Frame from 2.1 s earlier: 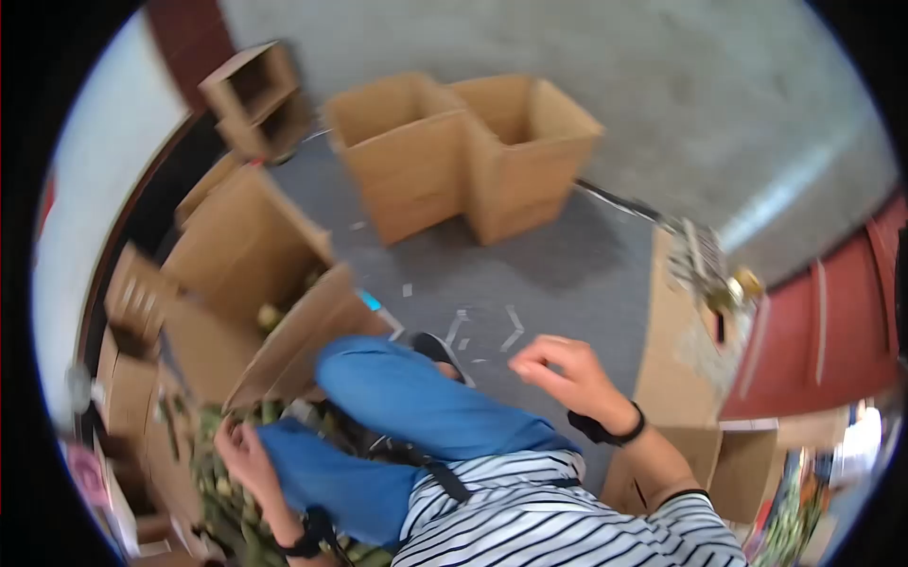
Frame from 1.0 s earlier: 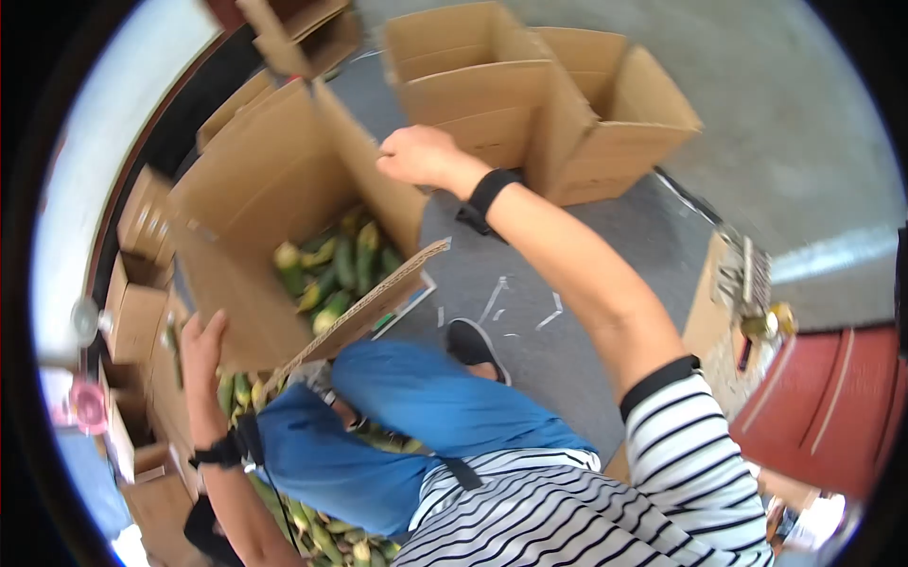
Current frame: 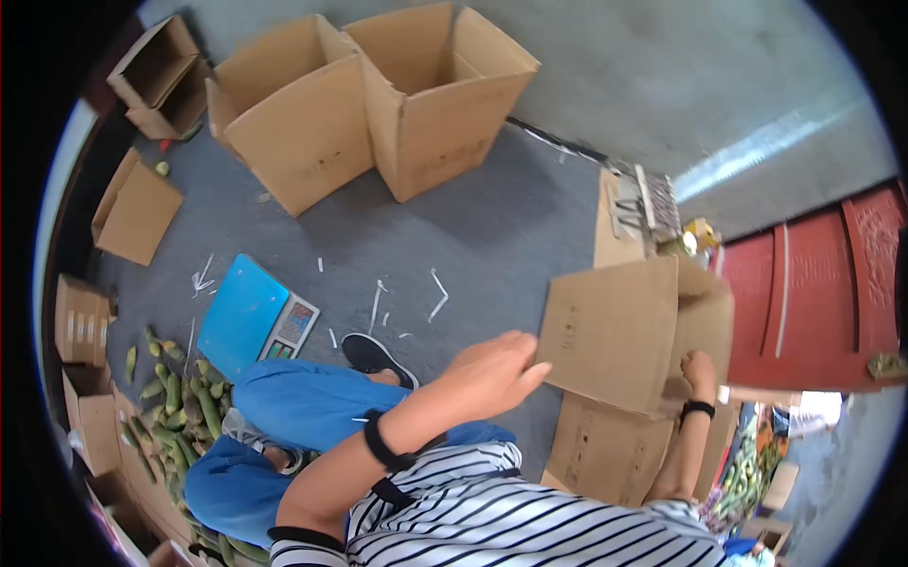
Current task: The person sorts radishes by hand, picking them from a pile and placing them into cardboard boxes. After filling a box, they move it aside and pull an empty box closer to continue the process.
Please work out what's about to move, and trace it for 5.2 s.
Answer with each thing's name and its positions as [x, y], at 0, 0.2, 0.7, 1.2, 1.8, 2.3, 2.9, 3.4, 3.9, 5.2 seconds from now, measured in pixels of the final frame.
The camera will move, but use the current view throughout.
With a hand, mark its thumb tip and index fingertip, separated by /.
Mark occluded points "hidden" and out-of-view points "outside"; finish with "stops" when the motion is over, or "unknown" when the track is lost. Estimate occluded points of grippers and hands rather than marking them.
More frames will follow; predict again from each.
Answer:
cardboard box of radishes: [638, 333] [614, 329] [614, 329] [614, 329] [614, 329] [614, 329] [614, 329] [614, 329] [614, 329] hidden
open cardboard box with tall flaps: [440, 96] [440, 96] [406, 84] [423, 248] [450, 278] [254, 265] [174, 318] stops
left hand: [545, 368]/[521, 362] [384, 367]/[373, 355] [200, 482]/[191, 479] [242, 425]/[218, 406] [352, 339]/[343, 337] [154, 413]/[149, 402] [142, 438]/[138, 428] [207, 483]/[186, 466] [225, 488]/[205, 473] [310, 558]/[299, 562]
right hand: [681, 355]/[686, 363] [642, 226]/[645, 227] [442, 112]/[440, 102] [431, 361]/[439, 352] [570, 296]/[575, 286] [469, 235]/[467, 231] [195, 261]/[195, 253] [355, 372]/[359, 362] [355, 415]/[356, 404] [179, 392]/[156, 375]

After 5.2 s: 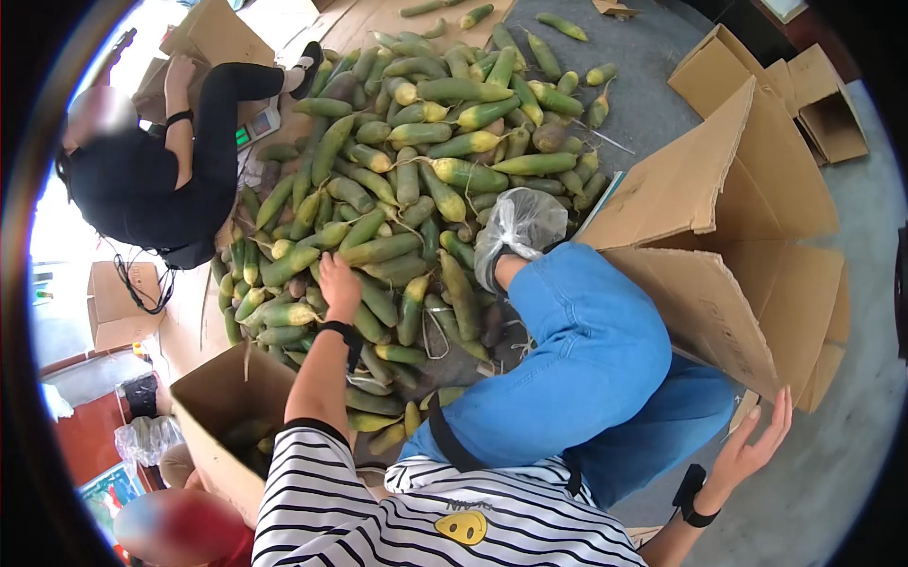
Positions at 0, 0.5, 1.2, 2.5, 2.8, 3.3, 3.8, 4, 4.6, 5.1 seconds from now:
green radish with pale root end: hidden hidden hidden [435, 314] [432, 320] [431, 289] [830, 230] [761, 283] hidden hidden
left hand: [345, 274]/[336, 253] [401, 253]/[384, 247] unknown
right hand: [762, 411]/[785, 390] [762, 356]/[782, 334] [758, 365]/[785, 343] [751, 357]/[759, 357] stops

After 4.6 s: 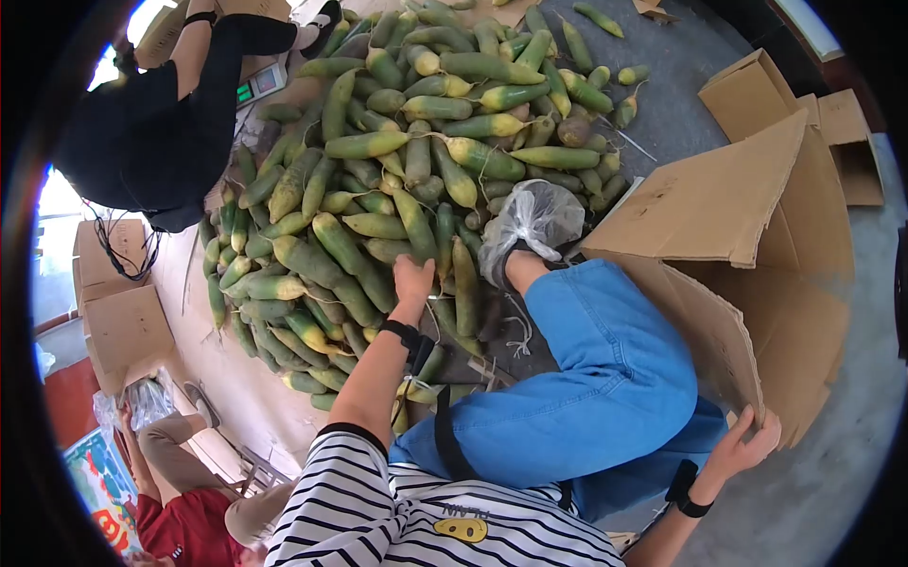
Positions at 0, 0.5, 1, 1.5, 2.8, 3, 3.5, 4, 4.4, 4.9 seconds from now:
green radish: [414, 224] [430, 234] [851, 333] hidden hidden hidden hidden hidden hidden hidden
thick green radish: [305, 259] [305, 259] [305, 259] [305, 259] [832, 333] [765, 335] hidden hidden hidden hidden
green radish with yellow tip: [444, 238] [444, 238] [444, 238] [444, 238] [444, 238] [444, 238] [444, 238] [460, 247] [846, 267] hidden
left hand: [432, 261]/[409, 258] [439, 247]/[440, 252] [797, 359]/[817, 271] [357, 267]/[335, 274] [812, 337]/[815, 271] [811, 311]/[823, 268] [445, 276]/[441, 278] [435, 263]/[436, 283] [811, 361]/[793, 269] [473, 290]/[447, 278]

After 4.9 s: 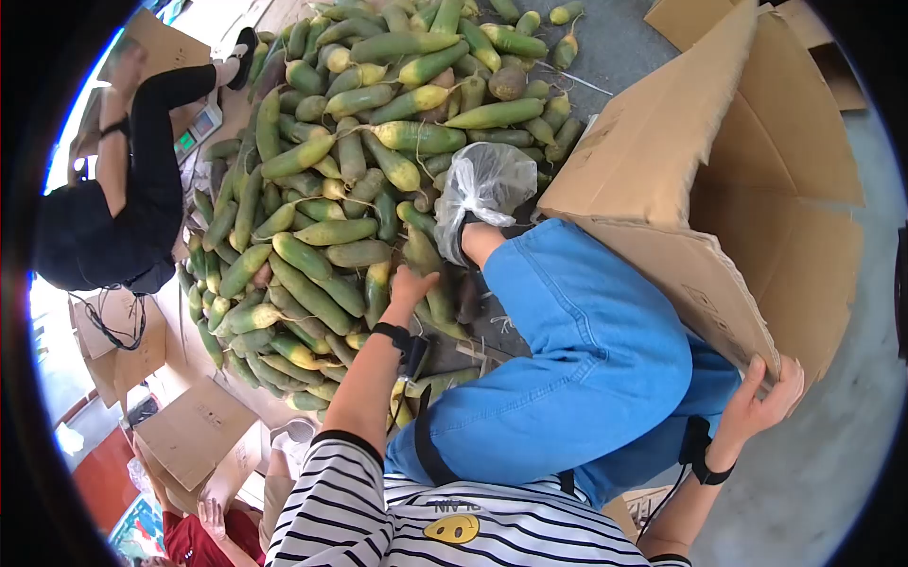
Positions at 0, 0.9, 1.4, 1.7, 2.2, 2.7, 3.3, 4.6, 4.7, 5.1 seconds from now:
long green radish: hidden hidden hidden hidden hidden hidden hidden [308, 295] [311, 289] [323, 274]
right hand: [762, 356]/[778, 354] [747, 372]/[764, 376] [753, 378]/[765, 380] [746, 382]/[758, 384] [749, 374]/[762, 376] [748, 378]/[760, 377] [764, 370]/[774, 367] [753, 375]/[764, 375] [752, 374]/[763, 375] [749, 367]/[765, 368]

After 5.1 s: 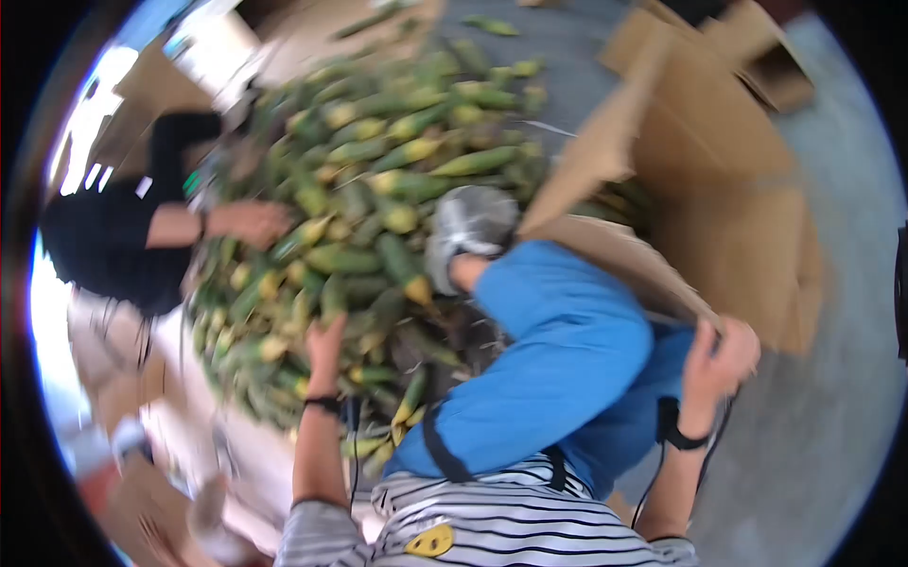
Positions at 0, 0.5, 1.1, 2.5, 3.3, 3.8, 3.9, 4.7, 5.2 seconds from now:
long green radish: [333, 301] [706, 171] hidden hidden hidden hidden hidden hidden hidden
curved green radish with yellow tip: [301, 333] [301, 328] [300, 323] [327, 332] [343, 303] [683, 53] [627, 125] [658, 234] [658, 234]
stubby dark green radish: hidden hidden hidden hidden [390, 315] [390, 308] [390, 307] [390, 299] [407, 281]
left hand: [342, 318]/[334, 323] [629, 255]/[605, 148] [316, 334]/[299, 327] [431, 292]/[419, 277] [358, 316]/[334, 289] [401, 58]/outside [599, 126]/[576, 82] [400, 319]/[379, 291] [400, 284]/[370, 265]

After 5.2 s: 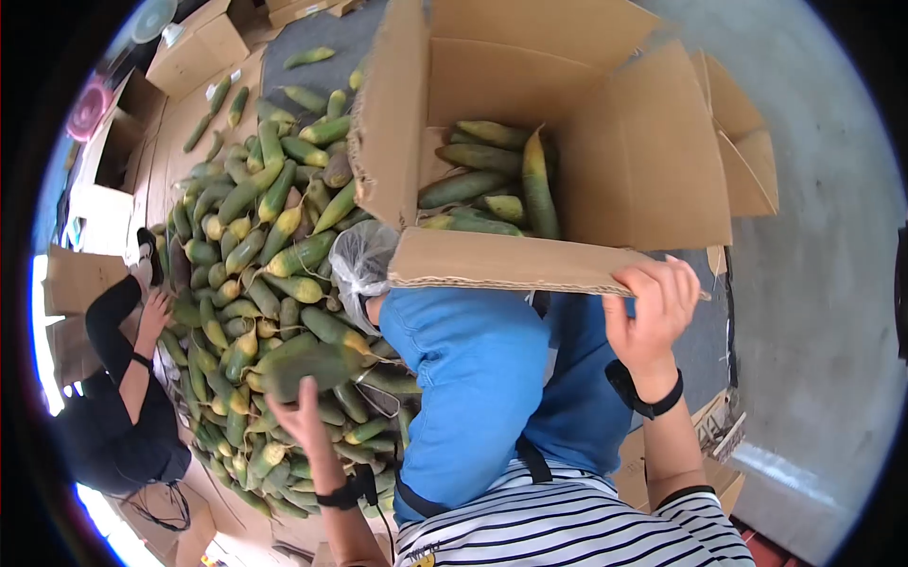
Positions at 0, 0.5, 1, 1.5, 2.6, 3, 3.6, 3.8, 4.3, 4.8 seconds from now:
cardboard box of radishes: [709, 482] [709, 482] [709, 482] [709, 482] [709, 482] [709, 482] [709, 482] [709, 482] [678, 497] [697, 502]
stubby dark green radish: [312, 369] [520, 153] [520, 226] [520, 226] hidden hidden hidden hidden hidden hidden
left hand: [305, 377]/[278, 371] [271, 188]/[243, 128] [366, 389]/[347, 360] [360, 392]/[341, 366] [390, 412]/[370, 399] [378, 424]/[359, 413] [510, 433]/[529, 391] [515, 425]/[542, 390] [527, 407]/[542, 376] [536, 396]/[552, 367]
right hand: [609, 284]/[625, 273] [608, 293]/[626, 281] [627, 289]/[639, 273] [691, 324]/[695, 315] [635, 326]/[630, 316] [631, 323]/[627, 313] [618, 339]/[636, 308] [632, 357]/[651, 326] [699, 496]/[701, 503] [697, 444]/[703, 437]

